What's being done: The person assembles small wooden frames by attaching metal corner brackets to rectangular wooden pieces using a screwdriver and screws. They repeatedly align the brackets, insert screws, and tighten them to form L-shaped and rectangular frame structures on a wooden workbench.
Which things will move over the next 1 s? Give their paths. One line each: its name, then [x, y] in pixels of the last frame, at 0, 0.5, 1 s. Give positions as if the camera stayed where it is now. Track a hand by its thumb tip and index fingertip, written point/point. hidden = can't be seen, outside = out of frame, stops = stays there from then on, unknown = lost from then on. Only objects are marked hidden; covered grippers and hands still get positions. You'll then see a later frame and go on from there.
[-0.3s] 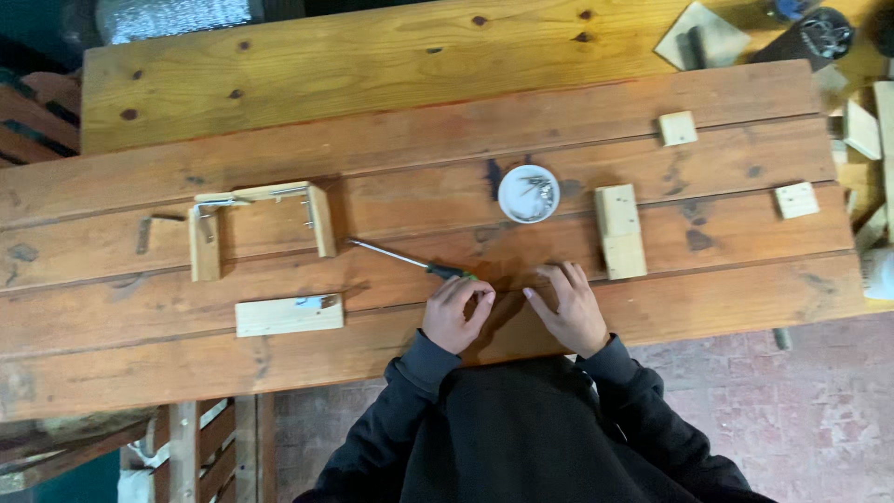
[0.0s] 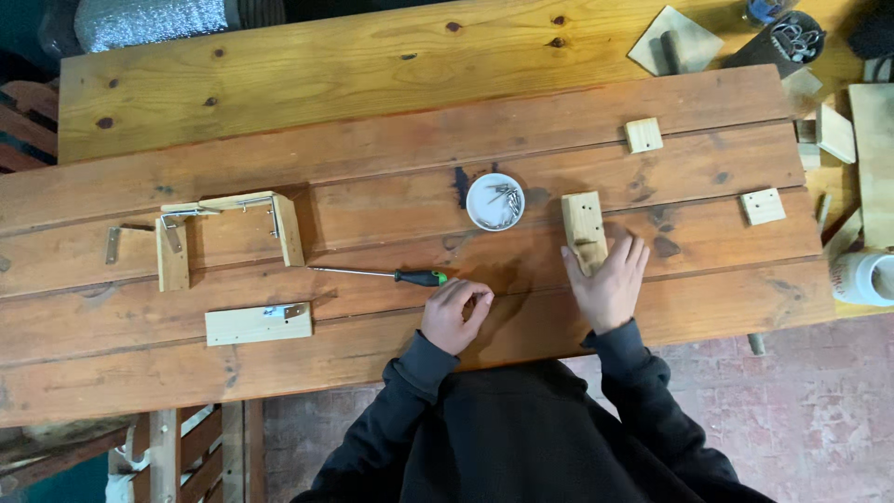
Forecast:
small wooden block with drilled holes: [584, 218] [586, 220] [417, 294]
left hand: [491, 293]/[488, 295] [483, 289]/[481, 289] [408, 312]/[408, 318]
right hand: [565, 250]/[601, 236] [576, 246]/[608, 228] [437, 308]/[435, 279]

